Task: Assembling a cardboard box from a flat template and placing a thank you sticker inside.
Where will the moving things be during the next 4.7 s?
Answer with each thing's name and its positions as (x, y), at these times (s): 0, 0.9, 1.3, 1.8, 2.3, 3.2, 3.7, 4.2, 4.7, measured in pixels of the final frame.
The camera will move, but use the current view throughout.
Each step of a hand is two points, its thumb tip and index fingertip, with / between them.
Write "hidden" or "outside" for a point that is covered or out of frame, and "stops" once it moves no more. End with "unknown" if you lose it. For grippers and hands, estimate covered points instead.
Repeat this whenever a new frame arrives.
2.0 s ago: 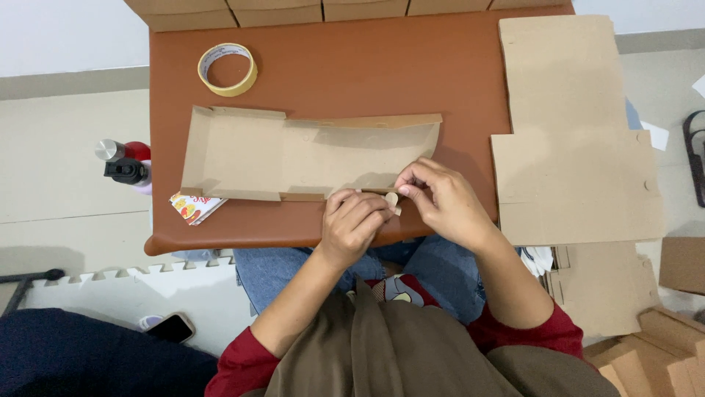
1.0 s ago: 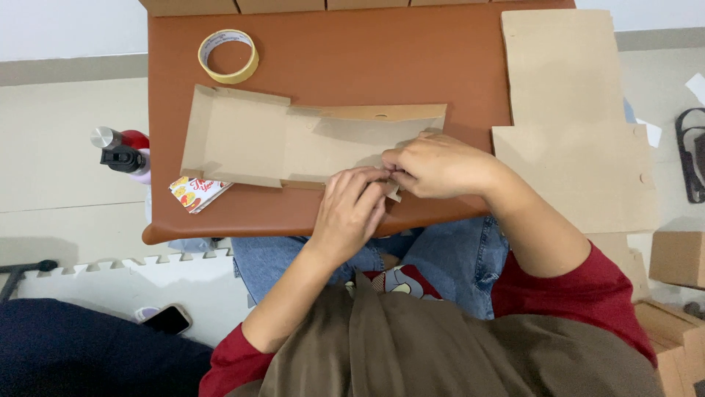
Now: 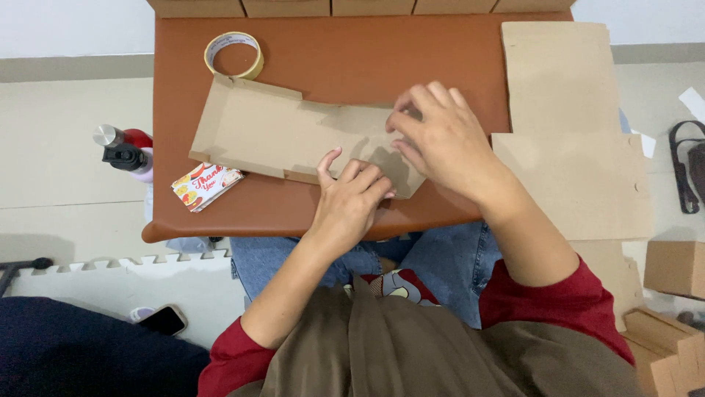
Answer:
brown cardboard clamshell box: (314, 138) (371, 127) (366, 122) (373, 124) (380, 121) (377, 112) (374, 112) (375, 111) (368, 117)
left hand: (394, 190)/(384, 196) (372, 234)/(364, 201) (355, 230)/(362, 220) (360, 194)/(353, 195) (359, 189)/(348, 194) (348, 204)/(343, 196) (344, 200)/(341, 193) (348, 202)/(339, 197) (320, 190)/(317, 191)
right hand: (401, 146)/(396, 127) (435, 190)/(420, 183) (408, 186)/(400, 183) (372, 197)/(366, 201) (362, 205)/(367, 217) (355, 193)/(367, 195) (354, 181)/(349, 180) (350, 184)/(345, 183) (387, 137)/(381, 139)

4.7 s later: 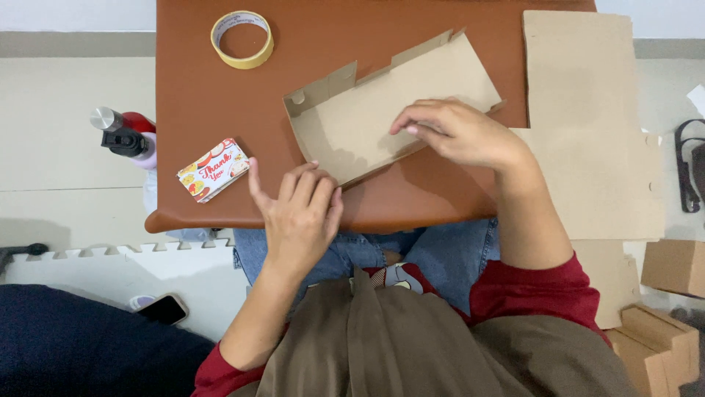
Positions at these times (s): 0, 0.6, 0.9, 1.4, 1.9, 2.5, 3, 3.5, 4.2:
brown cardboard clamshell box: (389, 110) (395, 106) (378, 115) (378, 115) (378, 121) (374, 120) (382, 123) (380, 123) (386, 119)
left hand: (336, 185)/(333, 187) (375, 176)/(377, 176) (386, 179)/(376, 182) (380, 176)/(382, 184) (378, 181)/(375, 197) (378, 177)/(373, 196) (377, 180)/(368, 203) (381, 181)/(382, 184) (375, 166)/(366, 156)
right hand: (408, 131)/(400, 133) (429, 145)/(434, 139) (394, 163)/(394, 160) (400, 159)/(404, 159) (396, 163)/(404, 164) (392, 164)/(400, 163) (386, 170)/(391, 174) (387, 167)/(374, 159) (388, 180)/(384, 171)

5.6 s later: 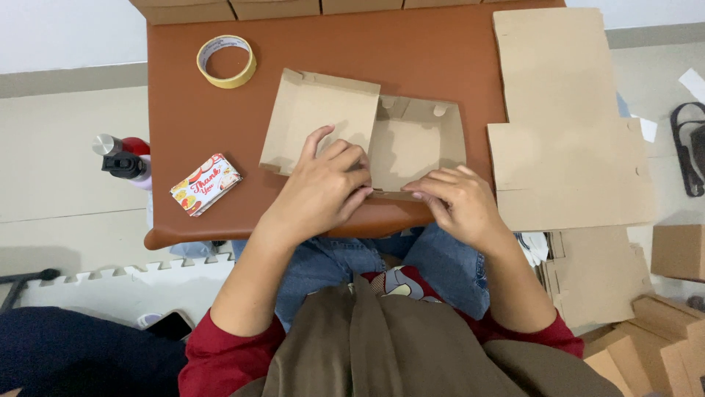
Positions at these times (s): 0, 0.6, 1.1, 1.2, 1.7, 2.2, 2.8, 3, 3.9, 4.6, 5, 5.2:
left hand: (367, 190)/(365, 185) (381, 189)/(378, 190) (379, 183)/(373, 186) (381, 184)/(375, 186) (384, 184)/(375, 184) (381, 192)/(376, 179) (370, 195)/(372, 180) (369, 196)/(369, 183) (378, 188)/(373, 187) (298, 206)/(278, 175) (301, 204)/(301, 200) (313, 201)/(315, 199)
right hand: (412, 191)/(407, 193) (390, 199)/(394, 193) (385, 206)/(386, 218) (387, 204)/(389, 217) (388, 200)/(391, 212) (389, 192)/(397, 198) (392, 170)/(387, 173) (382, 185)/(375, 175) (384, 184)/(377, 189) (391, 178)/(386, 182) (397, 183)/(390, 176) (348, 204)/(342, 198)

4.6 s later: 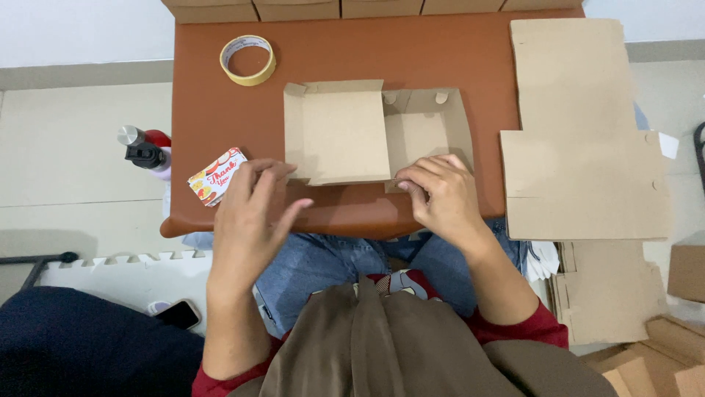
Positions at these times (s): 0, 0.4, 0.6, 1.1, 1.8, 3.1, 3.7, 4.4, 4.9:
brown cardboard clamshell box: (378, 135) (381, 134) (387, 131) (396, 132) (399, 132) (394, 157) (424, 154) (432, 145) (429, 149)
left hand: (309, 202)/(291, 170) (312, 199)/(312, 196) (324, 197)/(325, 195) (338, 198)/(336, 196) (341, 197)/(343, 195) (351, 227)/(339, 188) (424, 226)/(436, 207) (438, 210)/(433, 215) (428, 215)/(429, 226)
right hand: (401, 180)/(396, 183) (407, 184)/(400, 176) (358, 202)/(352, 196) (352, 212)/(356, 220) (357, 208)/(363, 219) (399, 223)/(392, 231) (534, 147)/(513, 153) (469, 205)/(459, 201) (461, 207)/(447, 208)

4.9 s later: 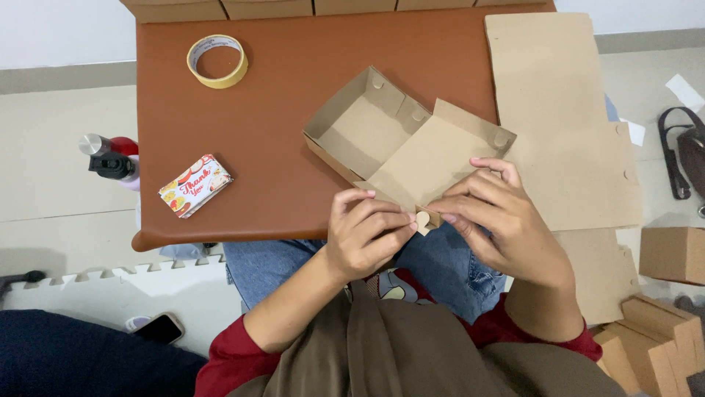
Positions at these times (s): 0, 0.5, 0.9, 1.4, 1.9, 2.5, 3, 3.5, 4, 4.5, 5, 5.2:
brown cardboard clamshell box: (409, 150) (407, 150) (404, 145) (395, 129) (387, 108) (357, 109) stops
thank you sticker: (195, 185) (195, 185) (195, 185) (195, 185) (195, 185) (195, 185) (195, 185) (189, 189) (185, 188) (179, 183) (265, 200) (325, 177)
left hand: (411, 220)/(412, 230) (418, 217)/(411, 229) (418, 216)/(409, 220) (390, 189)/(388, 158) (362, 202)/(375, 199) (379, 211)/(393, 200) (198, 219)/(159, 176) (189, 213)/(168, 184) (180, 215)/(165, 186) (152, 204)/(160, 192) (241, 218)/(240, 202) (296, 191)/(296, 166)
right hand: (443, 210)/(429, 211) (440, 220)/(419, 220) (416, 227)/(434, 219) (462, 193)/(456, 192) (469, 73)/(469, 68) (412, 40)/(413, 12) (217, 197)/(193, 169) (210, 192)/(205, 187) (203, 190)/(205, 189) (204, 184)/(197, 181) (297, 209)/(289, 200) (354, 185)/(353, 180)

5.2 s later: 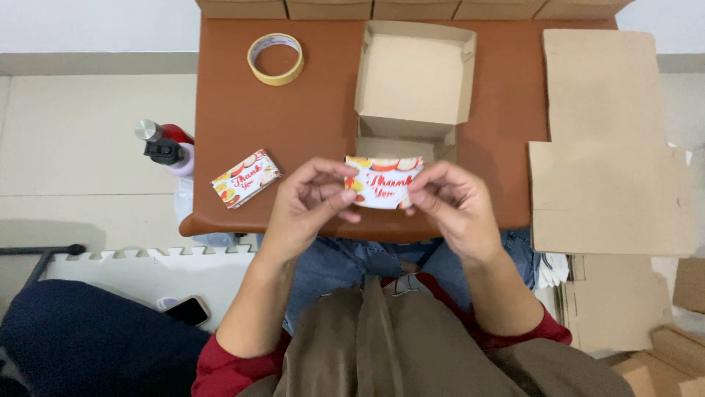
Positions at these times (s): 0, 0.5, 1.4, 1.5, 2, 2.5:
brown cardboard clamshell box: (412, 108) (412, 108) (412, 116) (409, 115) (409, 117) (409, 160)
thank you sticker: (383, 182) (403, 164) (399, 165) (399, 165) (399, 165) hidden
left hand: (353, 193)/(353, 169) (372, 162)/(384, 155) (370, 97)/(343, 86) (366, 100)/(348, 98) (352, 108)/(354, 115) (343, 153)/(351, 110)
right hand: (411, 192)/(408, 187) (423, 165)/(409, 149) (470, 95)/(479, 99) (462, 102)/(463, 108) (464, 116)/(459, 118) (481, 174)/(463, 127)

